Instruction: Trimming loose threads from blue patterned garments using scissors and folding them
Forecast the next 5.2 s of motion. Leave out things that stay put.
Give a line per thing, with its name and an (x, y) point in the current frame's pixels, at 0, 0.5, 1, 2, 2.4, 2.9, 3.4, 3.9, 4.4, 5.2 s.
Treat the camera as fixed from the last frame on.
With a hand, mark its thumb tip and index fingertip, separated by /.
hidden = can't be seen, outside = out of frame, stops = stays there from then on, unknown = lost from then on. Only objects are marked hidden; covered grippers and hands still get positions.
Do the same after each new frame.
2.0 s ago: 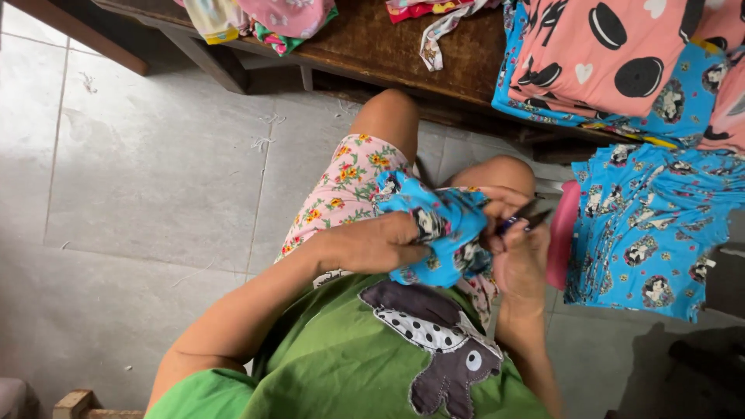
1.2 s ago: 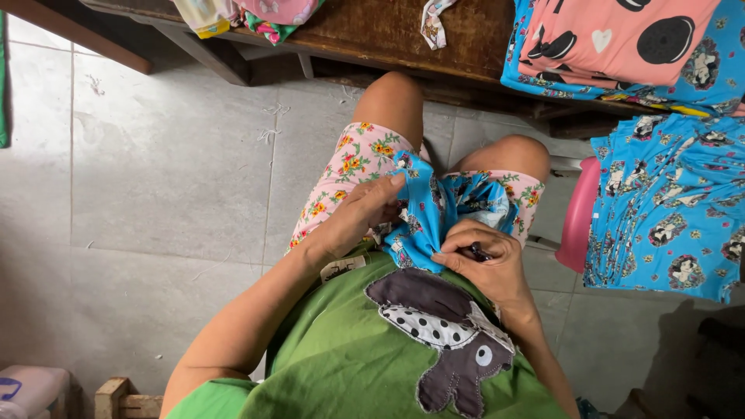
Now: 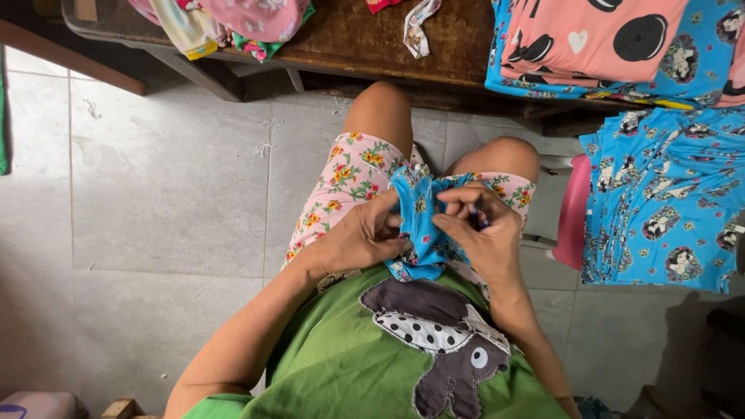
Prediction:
blue cartoon-print garment: (424, 221) (426, 218) (451, 210) (440, 201) (425, 205) (404, 206) (392, 206) (379, 196) (377, 205) (382, 203)
dark thread snips: (476, 215) (512, 174) (587, 206) (624, 253) (485, 191) (463, 202) (423, 198) (436, 188) (405, 205) (435, 207)
left hand: (414, 256)/(422, 188) (400, 241)/(403, 170) (381, 181)/(385, 181) (362, 168)/(391, 149) (416, 251)/(418, 214) (366, 166)/(391, 173) (358, 180)/(373, 176) (381, 246)/(382, 232) (344, 195)/(352, 189) (372, 219)/(372, 206)
right hand: (432, 214)/(441, 200) (479, 163)/(505, 183) (553, 204)/(565, 203) (571, 245)/(567, 236) (450, 200)/(448, 186) (435, 198)/(432, 185) (394, 219)/(397, 211) (404, 206)/(405, 202) (370, 221)/(376, 210) (393, 203)/(400, 182)

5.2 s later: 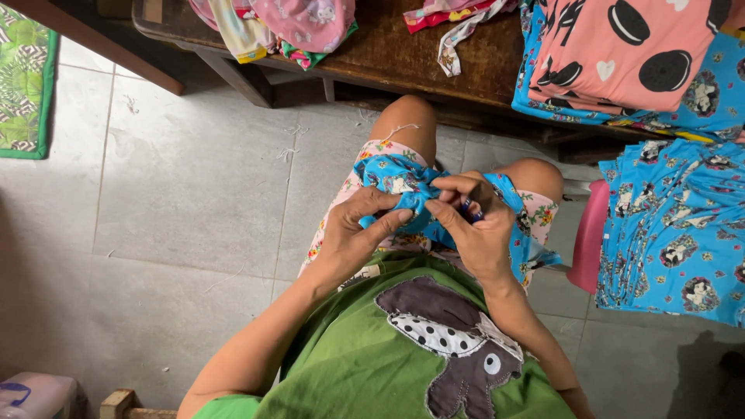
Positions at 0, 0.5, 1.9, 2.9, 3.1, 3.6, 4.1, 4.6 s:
blue cartoon-print garment: (419, 200) (422, 201) (447, 199) (474, 193) (475, 193) (466, 197) (463, 199) (457, 210)
dark thread snips: (469, 207) (475, 200) (486, 203) (456, 210) (458, 210) (500, 201) (482, 205) (491, 208)
left hand: (408, 215)/(409, 203) (411, 211)/(414, 197) (427, 204)/(432, 191) (445, 210)/(448, 192) (445, 210)/(448, 192) (441, 208)/(442, 190) (442, 211)/(452, 184) (431, 184)/(443, 191)
right hand: (430, 201)/(438, 182) (433, 204)/(433, 206) (474, 207)/(462, 220) (452, 218)/(438, 228) (454, 219)/(441, 233) (489, 203)/(476, 214) (462, 217)/(463, 230) (479, 219)/(473, 229)

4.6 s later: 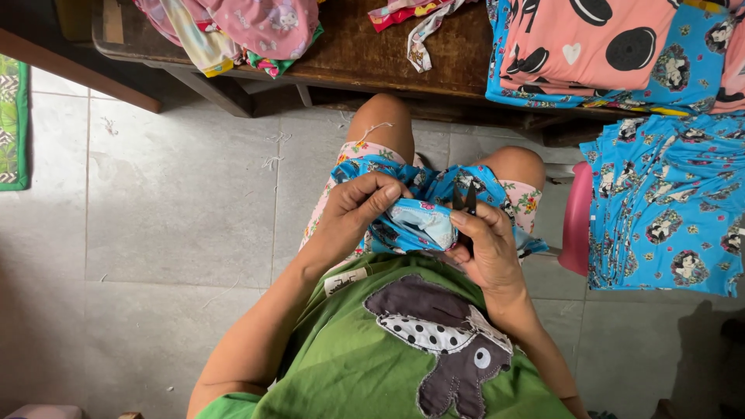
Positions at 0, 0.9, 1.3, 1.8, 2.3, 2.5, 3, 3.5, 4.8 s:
blue cartoon-print garment: (428, 209) (432, 202) (438, 194) (439, 194) (433, 202) (436, 199) (443, 201) (457, 173) (424, 236)
dark thread snips: (464, 204) (453, 219) (435, 220) (431, 217) (465, 211) (458, 213) (552, 201) hidden (590, 242)
left hand: (397, 186)/(410, 192) (410, 202)/(416, 200) (416, 208)/(423, 205) (415, 209)/(422, 209) (410, 207)/(416, 204) (419, 206)/(426, 203) (302, 183)/(319, 181) (195, 87)/(202, 69) (337, 203)/(353, 208)
right hand: (453, 215)/(449, 226) (447, 233)/(441, 239) (427, 234)/(429, 253) (428, 225)/(434, 254) (450, 219)/(444, 228) (425, 219)/(432, 210) (525, 202)/(531, 199) (652, 187)/(675, 189) (567, 244)/(574, 237)

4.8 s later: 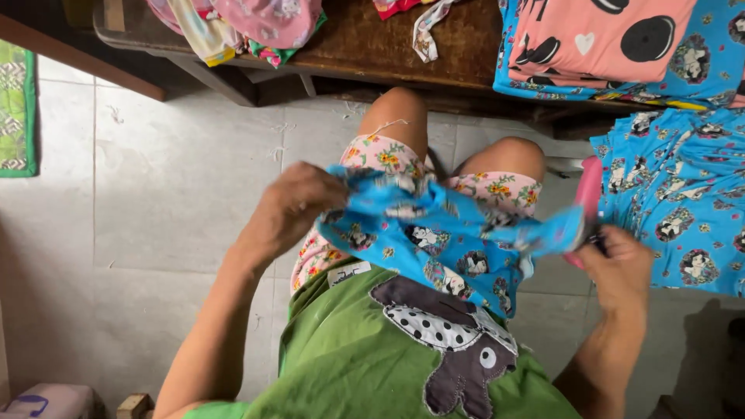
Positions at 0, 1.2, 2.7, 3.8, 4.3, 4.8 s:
blue cartoon-print garment: (425, 233) (423, 234) (412, 223) (415, 219) (413, 219) (411, 214)
dark thread snips: (596, 241) (447, 181) (447, 218) (452, 213) (457, 238) (458, 226)
left hand: (336, 198)/(352, 204) (397, 202)/(407, 215) (398, 219)/(399, 213) (406, 233)/(411, 225) (397, 234)/(394, 241) (395, 246)/(394, 258)
right hand: (572, 243)/(580, 235) (430, 202)/(436, 200) (410, 218)/(417, 209) (423, 234)/(420, 218) (415, 243)/(424, 232) (426, 226)/(427, 223)

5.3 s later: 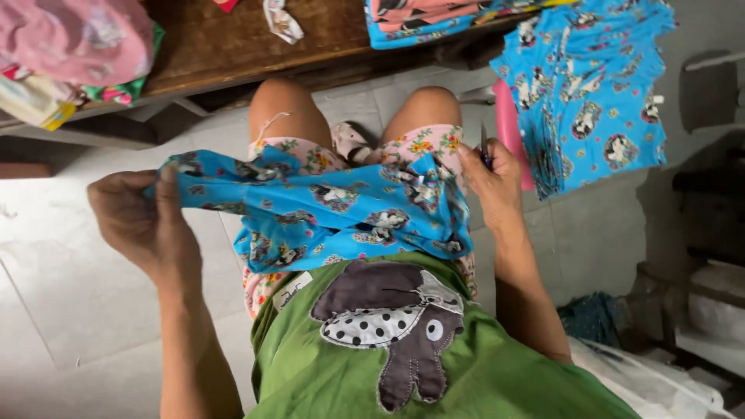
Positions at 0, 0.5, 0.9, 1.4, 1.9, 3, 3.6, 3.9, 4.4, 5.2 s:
blue cartoon-print garment: (343, 209) (368, 209) (359, 208) (376, 212) (350, 213) (332, 221) (343, 219) (347, 198) (356, 194) (389, 205)
dark thread snips: (485, 151) (467, 190) (455, 188) (464, 190) (459, 179) (370, 195) (358, 189) (460, 170) (480, 198) (479, 225)
left hand: (163, 167)/(145, 184) (345, 163)/(355, 153) (442, 184)/(451, 172) (366, 191)/(381, 189) (375, 216)/(368, 181) (335, 183)/(335, 185) (345, 182)/(344, 184) (219, 145)/(215, 140) (439, 198)/(452, 184) (308, 180)/(309, 179)
right hand: (461, 149)/(481, 169) (453, 199)/(460, 198) (444, 202)/(449, 199) (438, 201)/(453, 194) (429, 195)/(431, 190) (368, 203)/(373, 184) (360, 193)/(369, 197) (455, 164)/(458, 174) (468, 207)/(473, 204) (479, 246)/(483, 241)

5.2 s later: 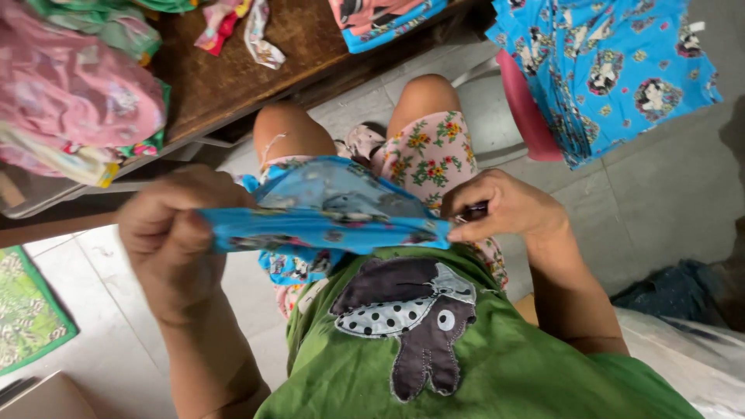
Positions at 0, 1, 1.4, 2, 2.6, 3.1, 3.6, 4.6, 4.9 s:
blue cartoon-print garment: (326, 219) (280, 344) (308, 302) (285, 218) (274, 209) (262, 193) (298, 198) (289, 266) (359, 238)
dark thread snips: (471, 213) (396, 80) (392, 67) (339, 87) (291, 23) stops
left hand: (198, 220)/(219, 214) (281, 404)/(255, 330) (288, 289)/(290, 277) (257, 205)/(255, 188) (208, 223)/(211, 208) (91, 254)/(87, 236) outside outside (140, 252)/(118, 217)
right hand: (450, 240)/(457, 234) (331, 250)/(319, 215) (327, 190)/(320, 187) (288, 117)/(298, 134) (297, 92)/(289, 91) (342, 87)/(348, 83) (564, 57)/(596, 83) (702, 51)/(689, 7) (669, 158)/(652, 53)

